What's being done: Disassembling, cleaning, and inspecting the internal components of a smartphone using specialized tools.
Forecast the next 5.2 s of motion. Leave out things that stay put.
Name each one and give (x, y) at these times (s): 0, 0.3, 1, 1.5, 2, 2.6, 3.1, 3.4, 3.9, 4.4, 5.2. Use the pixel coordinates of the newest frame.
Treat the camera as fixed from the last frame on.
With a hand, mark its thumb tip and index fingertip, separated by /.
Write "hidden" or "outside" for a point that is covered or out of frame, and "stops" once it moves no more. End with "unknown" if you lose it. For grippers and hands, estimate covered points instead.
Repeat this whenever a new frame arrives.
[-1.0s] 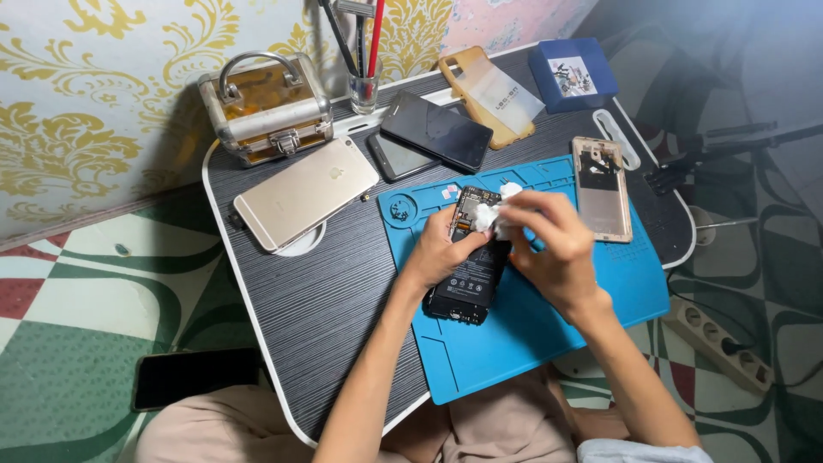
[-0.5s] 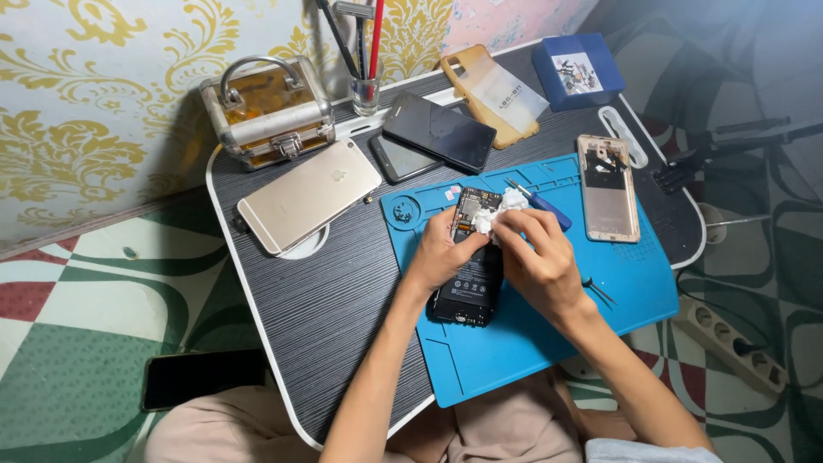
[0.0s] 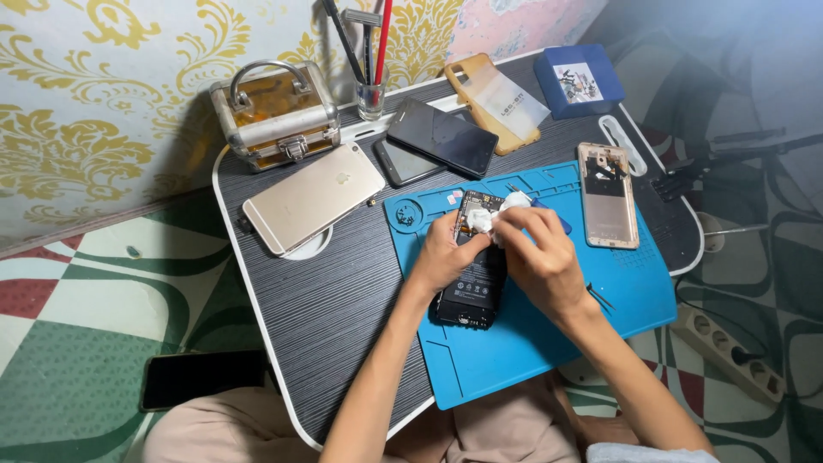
crumpled white tissue: (496, 213) (488, 212) (524, 178) (493, 188) (467, 213) (482, 200) (536, 187) (542, 190) (451, 206) (446, 277) (495, 302)
left hand: (497, 239)/(485, 239) (494, 237)/(487, 238) (493, 238)/(489, 240) (488, 237)/(487, 234) (481, 244)/(485, 239) (483, 233)/(483, 221) (487, 233)/(486, 221) (475, 212)/(472, 212) (429, 201)/(484, 215) (433, 186)/(494, 202) (434, 195)/(490, 215)
right hand: (508, 222)/(493, 226) (506, 209)/(493, 212) (536, 183)/(532, 166) (506, 193)/(497, 182) (481, 216)/(464, 228) (503, 196)/(491, 193) (571, 179)/(547, 169) (531, 197)/(550, 160) (452, 211)/(441, 205) (442, 299)/(436, 295) (506, 327)/(499, 317)

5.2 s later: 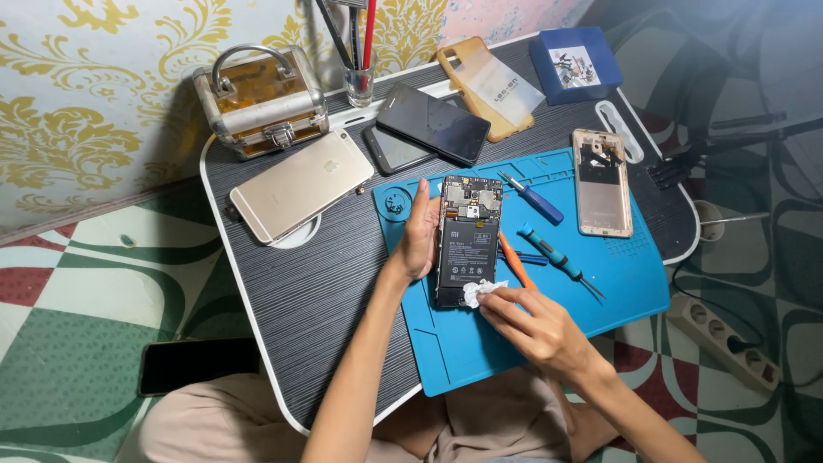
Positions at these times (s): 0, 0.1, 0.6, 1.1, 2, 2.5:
crumpled white tissue: (482, 292) (487, 289) (443, 285) (450, 240) (505, 232) (479, 262)
left hand: (422, 184)/(480, 204) (422, 183)/(480, 202) (425, 184)/(481, 197) (425, 186)/(470, 192) (483, 230)/(477, 218) (477, 230)/(471, 216)
right hand: (493, 317)/(486, 306) (497, 320)/(489, 306) (448, 304)/(437, 305) (456, 260)/(439, 258) (515, 243)/(491, 239) (493, 291)/(470, 273)

